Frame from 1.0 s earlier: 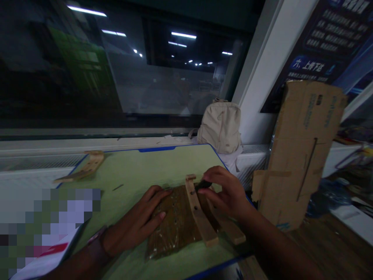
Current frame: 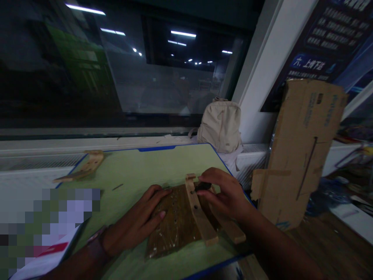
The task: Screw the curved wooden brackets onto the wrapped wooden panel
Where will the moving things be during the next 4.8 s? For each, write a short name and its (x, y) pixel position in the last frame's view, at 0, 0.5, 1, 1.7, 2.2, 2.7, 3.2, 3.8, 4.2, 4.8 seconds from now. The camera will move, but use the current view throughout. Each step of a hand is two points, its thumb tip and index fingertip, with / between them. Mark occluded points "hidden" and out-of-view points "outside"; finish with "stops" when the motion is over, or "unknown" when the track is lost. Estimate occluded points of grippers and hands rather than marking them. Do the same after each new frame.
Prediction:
right hand: (198, 194)/(198, 182) (206, 190)/(194, 180) (207, 192)/(194, 180) (199, 198)/(206, 182) (204, 188)/(198, 180) (198, 197)/(200, 182) (205, 187)/(200, 178) (204, 188)/(196, 181) (204, 190)/(195, 181) (203, 191)/(193, 179)

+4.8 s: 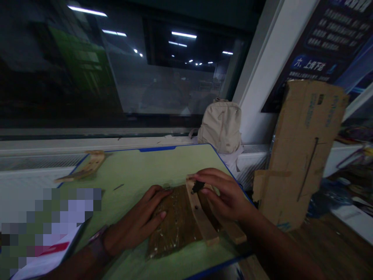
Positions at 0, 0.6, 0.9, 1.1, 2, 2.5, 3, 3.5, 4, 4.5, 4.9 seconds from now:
black-handled screwdriver: (198, 187) (201, 186) (203, 184) (204, 185) (205, 185) (209, 189) (203, 183) (201, 183) (206, 186) (203, 183) (201, 181)
right hand: (204, 191)/(194, 180) (206, 189)/(199, 180) (202, 190)/(202, 181) (202, 190)/(203, 183) (203, 189)/(208, 183) (202, 191)/(215, 189) (205, 183)/(199, 177) (210, 182)/(198, 173) (202, 194)/(211, 183) (204, 185)/(203, 176) (205, 179)/(205, 170)

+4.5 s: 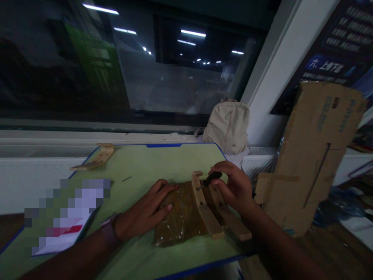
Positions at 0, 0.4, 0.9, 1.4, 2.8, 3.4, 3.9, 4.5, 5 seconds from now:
black-handled screwdriver: (210, 179) (208, 177) (207, 177) (208, 176) (212, 179) (212, 177) (224, 163) (230, 164) (235, 172)
small dark screw: (126, 179) (126, 179) (126, 179) (126, 179) hidden hidden (150, 168) (201, 197) (202, 203)
right hand: (212, 182)/(211, 172) (212, 176)/(213, 167) (213, 174)/(214, 167) (211, 174)/(215, 167) (210, 176)/(207, 169) (209, 175)/(206, 168) (230, 155)/(229, 148) (237, 154)/(237, 147) (245, 165)/(246, 154)

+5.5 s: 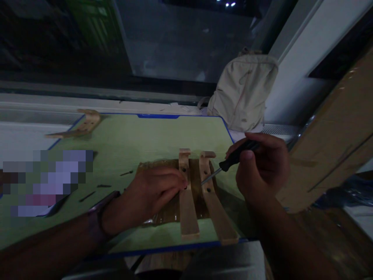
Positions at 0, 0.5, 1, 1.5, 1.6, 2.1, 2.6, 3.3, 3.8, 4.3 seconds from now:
black-handled screwdriver: (230, 161) (229, 164) (222, 163) (214, 167) (212, 168) (203, 174) (183, 177) (192, 179) (184, 173) (192, 177)
left hand: (185, 184)/(188, 188) (184, 186)/(189, 193) (184, 188)/(190, 192) (178, 178)/(186, 180) (174, 175)/(181, 175) (158, 146)/(163, 154) (150, 143)/(158, 162) (134, 155)/(155, 161) stops
right hand: (243, 151)/(247, 136) (239, 155)/(245, 139) (232, 158)/(240, 140) (226, 165)/(234, 147) (224, 167)/(231, 149) (212, 173)/(211, 157) (195, 170)/(168, 157) (198, 175)/(199, 162) (186, 170)/(179, 157) (203, 176)/(199, 161)

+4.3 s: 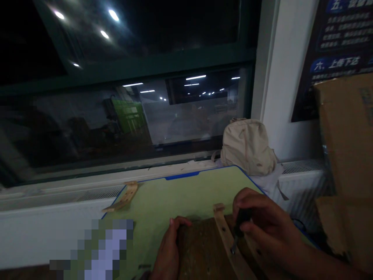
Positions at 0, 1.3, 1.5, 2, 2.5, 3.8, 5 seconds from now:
black-handled screwdriver: (240, 226) (241, 221) (234, 220) (234, 222) (233, 223) (233, 225) (231, 229)
right hand: (247, 223)/(239, 209) (242, 221)/(240, 200) (247, 215)/(232, 200) (246, 227)/(228, 204) (239, 230)/(229, 201) (244, 232)/(228, 205) (245, 249)/(230, 213)

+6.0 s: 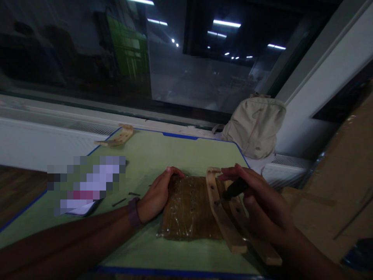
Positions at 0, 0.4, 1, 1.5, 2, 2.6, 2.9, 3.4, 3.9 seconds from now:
right hand: (243, 200)/(237, 170) (248, 203)/(237, 174) (242, 195)/(237, 171) (243, 194)/(238, 175) (243, 190)/(238, 165) (236, 195)/(242, 181) (239, 197)/(236, 181) (238, 194)/(236, 175) (238, 192)/(235, 173)

